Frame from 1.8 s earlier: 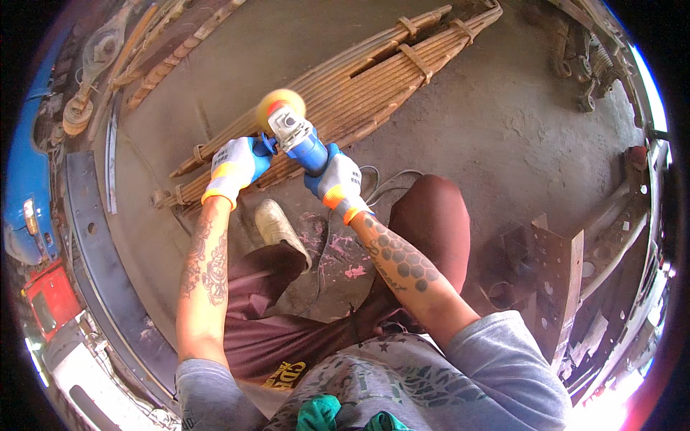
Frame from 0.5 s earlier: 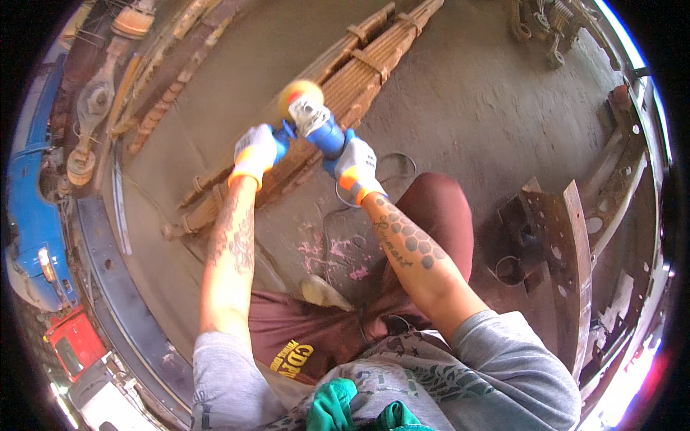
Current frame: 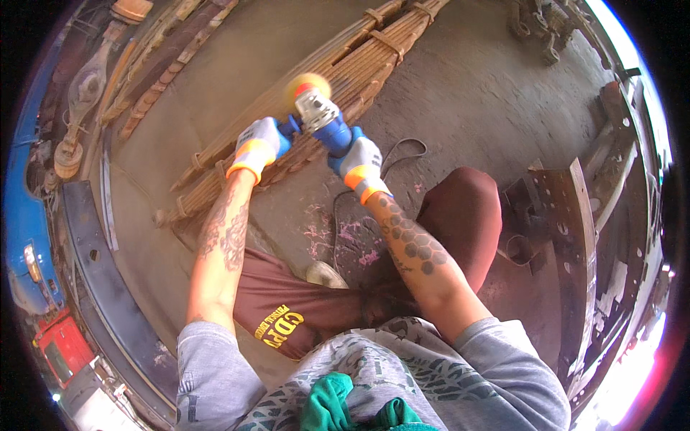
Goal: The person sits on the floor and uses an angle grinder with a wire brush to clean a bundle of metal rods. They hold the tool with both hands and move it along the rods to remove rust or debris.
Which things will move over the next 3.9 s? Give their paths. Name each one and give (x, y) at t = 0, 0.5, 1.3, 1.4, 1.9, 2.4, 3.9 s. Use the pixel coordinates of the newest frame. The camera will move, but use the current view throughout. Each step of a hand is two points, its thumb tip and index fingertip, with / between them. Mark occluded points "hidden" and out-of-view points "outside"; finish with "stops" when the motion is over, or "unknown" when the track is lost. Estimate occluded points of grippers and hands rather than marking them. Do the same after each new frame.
blue angle grinder with wire brush: (322, 119) (272, 152) (299, 125) (275, 141) (327, 104) (263, 157) (284, 154)
left hand: (289, 128)/(275, 134) (251, 168)/(243, 174) (273, 146)/(264, 148) (258, 162)/(250, 165) (288, 119)/(278, 118) (250, 176)/(240, 182) (267, 174)/(259, 179)
right hand: (333, 154)/(346, 139) (293, 177)/(301, 161) (320, 160)/(329, 143) (306, 172)/(312, 151) (335, 141)/(348, 127) (290, 183)/(296, 167) (309, 178)/(316, 161)

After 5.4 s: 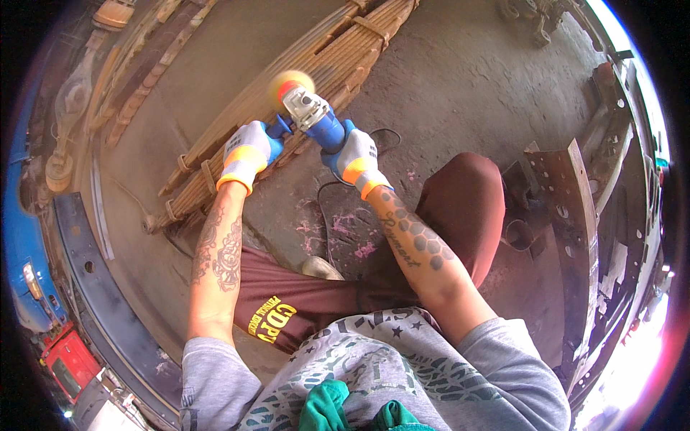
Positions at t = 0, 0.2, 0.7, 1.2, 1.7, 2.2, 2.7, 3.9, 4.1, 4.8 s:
blue angle grinder with wire brush: (313, 114) (295, 123) (292, 94) (262, 89) (284, 79) (274, 83) (279, 83) (259, 108) (267, 101) (265, 102)
left hand: (279, 135)/(265, 138) (266, 147)/(254, 148) (263, 113)/(248, 117) (232, 112)/(220, 114) (250, 98)/(238, 102) (244, 82)/(231, 87) (241, 65)/(233, 67) (221, 92)/(217, 95) (229, 82)/(226, 85) (225, 89)/(221, 92)
right hand: (325, 152)/(337, 133) (318, 161)/(328, 141) (319, 131)/(325, 120) (290, 120)/(292, 114) (304, 117)/(311, 109) (279, 125)/(293, 115) (259, 121)/(275, 117) (239, 143)/(254, 140) (243, 137)/(257, 135) (245, 142)/(259, 138)

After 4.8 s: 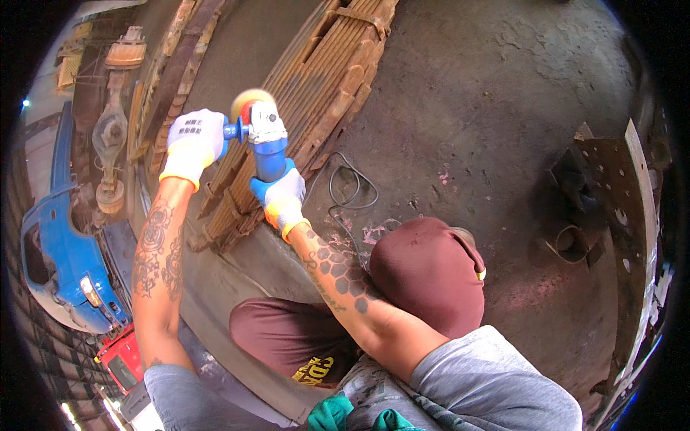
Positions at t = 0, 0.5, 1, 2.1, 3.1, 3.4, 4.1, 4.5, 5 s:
blue angle grinder with wire brush: (266, 131) (266, 135) (276, 112) (266, 154) (255, 177) (259, 170) (257, 170) (255, 183) (255, 172)
left hand: (214, 132)/(214, 135) (216, 132)/(214, 134) (219, 104)/(218, 102) (220, 156)/(219, 159) (216, 183)/(214, 186) (219, 177)/(217, 180) (220, 176)/(215, 181) (220, 192)/(218, 195) (215, 184)/(213, 184)
right hand: (255, 180)/(273, 169) (253, 179)/(271, 168) (258, 159)/(276, 149) (256, 197)/(274, 185) (253, 216)/(268, 201) (257, 209)/(272, 196) (257, 209)/(272, 196) (258, 219)/(270, 206) (254, 208)/(269, 197)

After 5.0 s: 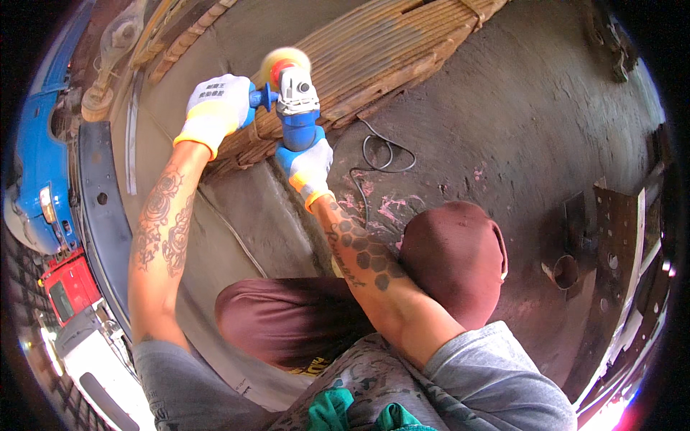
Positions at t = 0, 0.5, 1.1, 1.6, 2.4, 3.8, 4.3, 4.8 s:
blue angle grinder with wire brush: (298, 102) (305, 89) (310, 81) (332, 64) (297, 95) (288, 124) (331, 118) (329, 109)
left hand: (245, 102)/(240, 101) (248, 81)/(245, 80) (253, 69)/(247, 70) (269, 46)/(265, 47) (238, 93)/(234, 90) (237, 129)/(232, 130) (274, 123)/(268, 123) (283, 118)/(270, 121)
right hand: (280, 144)/(300, 135) (278, 135)/(300, 126) (281, 130)/(304, 124) (300, 114)/(320, 109) (274, 142)/(295, 130) (280, 165)/(300, 154) (314, 156)/(334, 144) (330, 154)/(346, 137)

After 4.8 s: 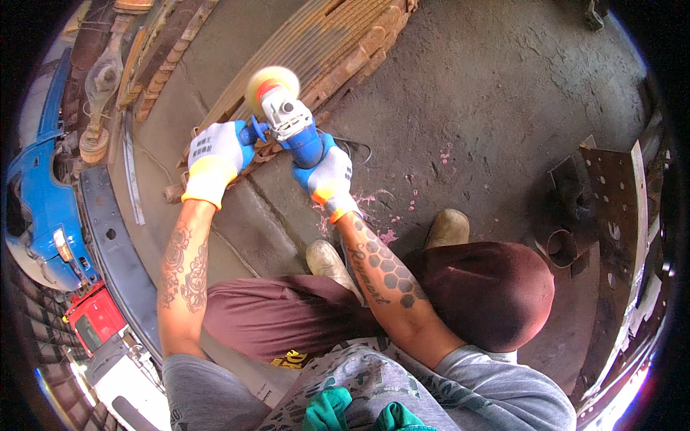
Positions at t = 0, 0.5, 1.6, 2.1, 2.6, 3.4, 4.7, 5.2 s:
blue angle grinder with wire brush: (290, 121) (308, 106) (281, 134) (317, 102) (316, 102) (283, 134) (289, 143) (299, 116)
left hand: (248, 133)/(240, 138) (263, 117)/(255, 122) (252, 149)/(239, 156) (266, 119)/(262, 119) (266, 113)/(259, 116) (247, 148)/(239, 153) (249, 157)/(242, 161) (250, 129)/(246, 134)
right hand: (297, 161)/(311, 145) (314, 150)/(326, 134) (296, 169)/(307, 151) (313, 145)/(329, 131) (309, 146)/(327, 130) (290, 173)/(303, 157) (292, 179)/(306, 163) (296, 157)/(314, 141)

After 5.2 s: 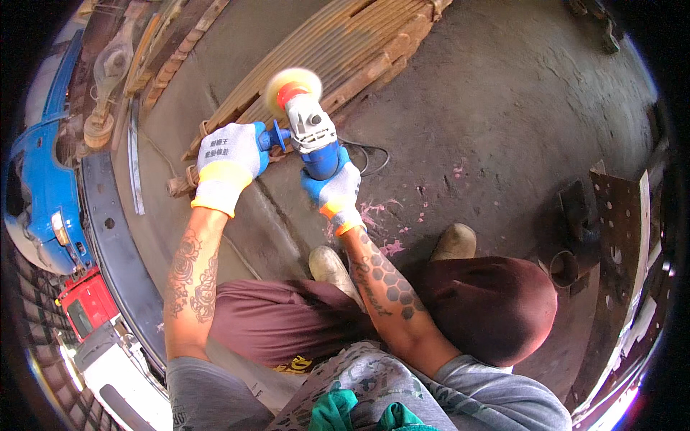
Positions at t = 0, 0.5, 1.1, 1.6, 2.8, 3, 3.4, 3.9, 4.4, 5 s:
blue angle grinder with wire brush: (310, 127) (319, 114) (323, 113) (341, 104) (335, 101) (336, 100) (343, 88) (342, 91) (342, 88) (322, 101)
left hand: (260, 137)/(256, 142) (270, 121)/(261, 126) (274, 120)/(265, 124) (287, 107)/(283, 108) (285, 104)/(278, 107) (287, 102)/(279, 105) (289, 87)/(283, 91) (292, 87)/(282, 89) (296, 81)/(287, 83) (275, 98)/(268, 101)
right hand: (305, 168)/(323, 153) (312, 157)/(330, 143) (313, 157)/(331, 142) (324, 146)/(345, 132) (323, 144)/(343, 130) (323, 143)/(342, 130) (327, 133)/(347, 121) (322, 133)/(342, 123) (320, 131)/(341, 123) (308, 149)/(329, 137)

